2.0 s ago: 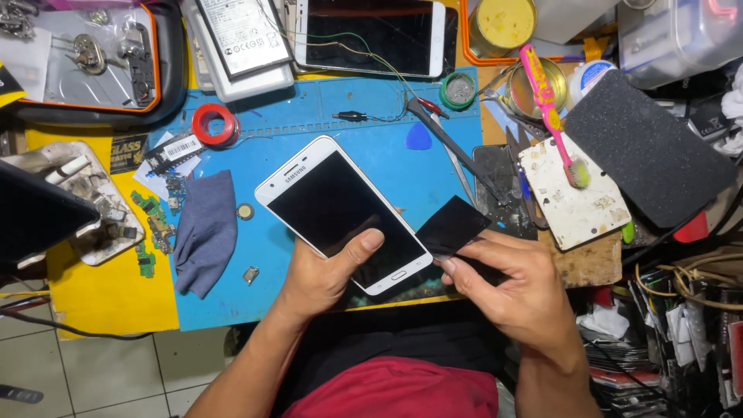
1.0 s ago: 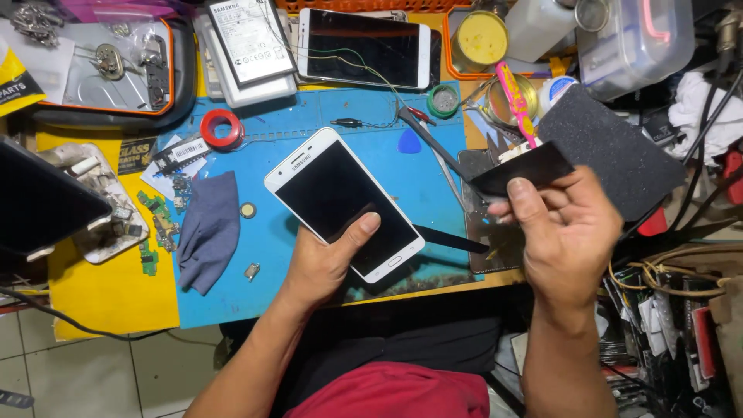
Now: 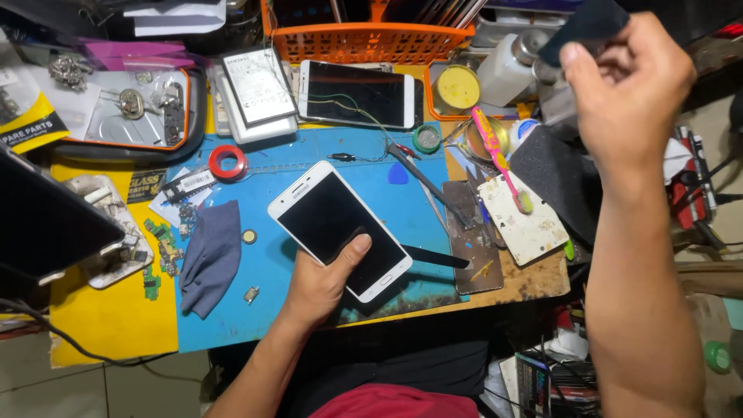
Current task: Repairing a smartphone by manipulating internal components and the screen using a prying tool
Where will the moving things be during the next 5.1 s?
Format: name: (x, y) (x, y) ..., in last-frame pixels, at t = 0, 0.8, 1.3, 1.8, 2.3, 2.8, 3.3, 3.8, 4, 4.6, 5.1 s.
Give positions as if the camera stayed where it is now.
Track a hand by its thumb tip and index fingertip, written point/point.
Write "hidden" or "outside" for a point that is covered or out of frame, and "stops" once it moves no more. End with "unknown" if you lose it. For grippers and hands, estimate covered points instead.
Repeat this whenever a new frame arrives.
wide black plastic prying sheet: (584, 31) (444, 258) (442, 258) (451, 263) (446, 270) (438, 271) (408, 279) stops
narrow black prying strip: (437, 258) (411, 251) (418, 253) (432, 253) (433, 253) (434, 251) (438, 261) (435, 252) (433, 240) (440, 254) (436, 252)
right hand: (573, 48)/(585, 44) (434, 261)/(447, 255) (432, 265)/(440, 259) (440, 272)/(452, 268) (427, 275)/(441, 280) (413, 274)/(427, 279) (460, 276)/(491, 252) (424, 254)/(433, 228) (420, 248)/(427, 227) (416, 248)/(423, 241) (409, 249)/(416, 242)

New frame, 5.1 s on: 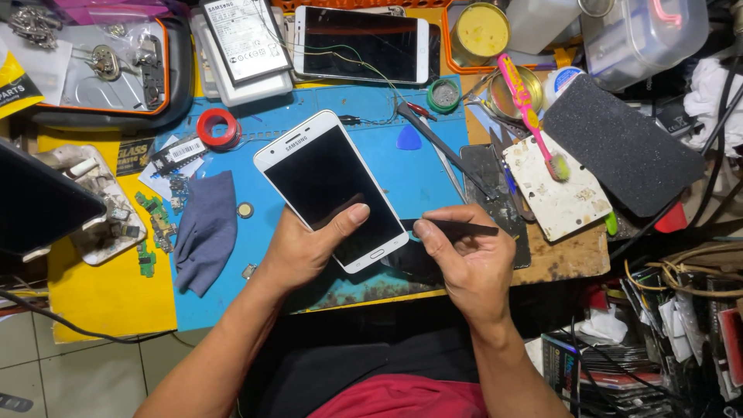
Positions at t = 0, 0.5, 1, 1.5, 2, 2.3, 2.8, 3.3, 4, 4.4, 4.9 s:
white Samsung smartphone: (331, 192) (332, 192) (333, 194) (333, 196) (333, 192) (333, 192) (335, 194) (331, 191) (316, 187) stops
wide black plastic prying sheet: (414, 262) (414, 262) (414, 262) (414, 262) (414, 262) (414, 262) (414, 262) (414, 262) (414, 262) (411, 249) (454, 264)
narrow black prying strip: (452, 228) (513, 186) (615, 11) outside (432, 234) (422, 234) (415, 235) (414, 235) (432, 233) stops
left hand: (362, 203)/(364, 185) (360, 203)/(363, 179) (363, 209)/(361, 182) (363, 211)/(363, 182) (366, 210)/(361, 180) (366, 210)/(359, 178) (368, 212)/(361, 178) (365, 209)/(360, 181) (345, 200)/(336, 174) (350, 201)/(343, 179) (349, 200)/(342, 172)
right hand: (420, 224)/(429, 216) (517, 200)/(487, 173) (629, 14)/outside outside (435, 236)/(434, 230) (427, 237)/(426, 230) (421, 235)/(419, 230) (422, 240)/(409, 226) (425, 267)/(453, 235) (425, 270)/(428, 235) (472, 281)/(471, 268)

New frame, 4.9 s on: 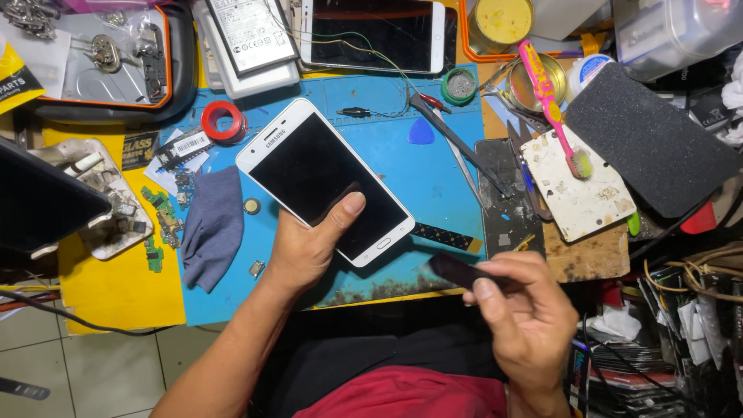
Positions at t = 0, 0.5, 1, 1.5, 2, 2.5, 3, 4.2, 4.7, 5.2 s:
white Samsung smartphone: (325, 182) (334, 190) (336, 190) (339, 192) (339, 192) (344, 196) (346, 198) (344, 195) (345, 198) (347, 201)
wide black plastic prying sheet: (467, 274) (455, 233) (457, 239) (453, 245) (447, 232) (447, 234) (446, 235) (441, 224) (438, 223) (435, 222)
narrow black prying strip: (445, 237) (441, 249) (428, 245) (426, 249) (427, 254) (432, 269) (431, 271) (425, 274) (424, 276) (424, 282)
left hand: (357, 198)/(349, 168) (366, 207)/(358, 172) (370, 208)/(362, 170) (374, 212)/(370, 181) (369, 209)/(361, 171) (370, 205)/(377, 183) (374, 209)/(378, 187) (373, 206)/(378, 182) (374, 207)/(380, 189) (377, 210)/(383, 191)
right hand: (483, 285)/(483, 271) (470, 240)/(491, 226) (443, 246)/(469, 217) (436, 236)/(443, 230) (429, 230)/(438, 219) (433, 225)/(435, 217) (429, 227)/(431, 220) (428, 214)/(427, 208) (422, 211)/(424, 205) (418, 211)/(422, 206)

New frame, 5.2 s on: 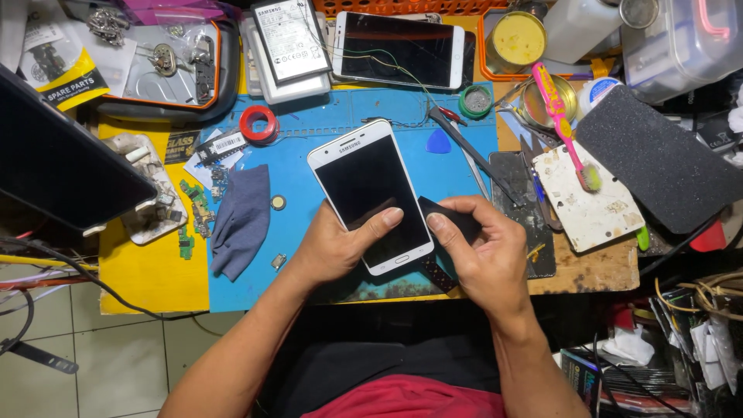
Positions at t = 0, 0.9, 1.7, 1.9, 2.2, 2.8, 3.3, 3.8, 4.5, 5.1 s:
wide black plastic prying sheet: (450, 221) (450, 218) (450, 208) (450, 209) (448, 206) (448, 211) (455, 219) (455, 221) (448, 217) (444, 204)
narrow black prying strip: (439, 275) (439, 278) (436, 279) (436, 279) (436, 281) (435, 284) (435, 286) (431, 287) (426, 289) (424, 285)
right hand: (435, 212)/(438, 208) (435, 208)/(438, 203) (435, 201)/(439, 195) (434, 201)/(438, 196) (433, 197)/(435, 192) (428, 200)/(431, 193) (438, 212)/(436, 205) (439, 215)/(437, 208) (432, 207)/(428, 201) (429, 192)/(429, 186)

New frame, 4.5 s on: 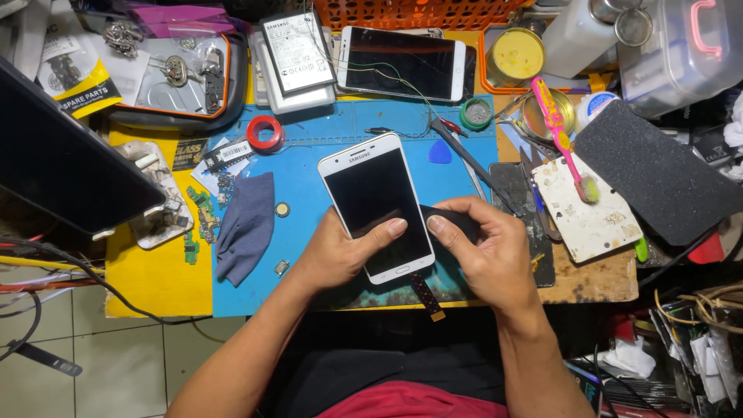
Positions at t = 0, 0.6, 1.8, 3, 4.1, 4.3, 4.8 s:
white Samsung smartphone: (376, 208) (374, 201) (362, 194) (366, 198) (360, 194) (361, 193) (366, 199)
wide black plastic prying sheet: (450, 225) (446, 213) (436, 199) (441, 209) (435, 200) (436, 199) (441, 210)
narrow black prying strip: (427, 296) (425, 292) (440, 287) (479, 253) (439, 252) (441, 255) (432, 274)
left hand: (404, 217)/(409, 206) (402, 210)/(404, 204) (387, 205)/(386, 185) (391, 206)/(394, 199) (382, 204)/(382, 182) (383, 204)/(382, 185) (390, 213)/(390, 194)
right hand: (434, 215)/(430, 209) (432, 201)/(432, 195) (433, 264)/(446, 259) (460, 238)/(465, 244) (438, 251)/(446, 242) (447, 254)/(452, 244) (462, 237)/(489, 211)

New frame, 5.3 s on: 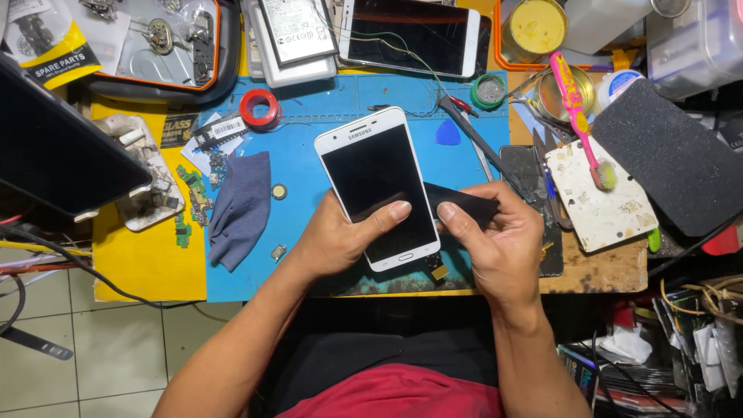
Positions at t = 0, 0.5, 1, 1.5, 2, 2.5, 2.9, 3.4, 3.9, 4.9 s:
wide black plastic prying sheet: (462, 207) (463, 203) (462, 203) (460, 197) (462, 196) (462, 190) (441, 167) (446, 172) (453, 183) (461, 190)
narrow black prying strip: (434, 267) (435, 266) (434, 267) (437, 265) (437, 266) (436, 267) (443, 246) (450, 225) (451, 239) (452, 244)
right hand: (445, 207)/(453, 201) (441, 202)/(457, 191) (435, 197)/(452, 186) (441, 188)/(457, 181) (441, 188)/(457, 180) (439, 182)/(455, 174) (435, 257)/(454, 212) (454, 233)/(459, 220) (448, 198)/(466, 156) (436, 185)/(441, 188)

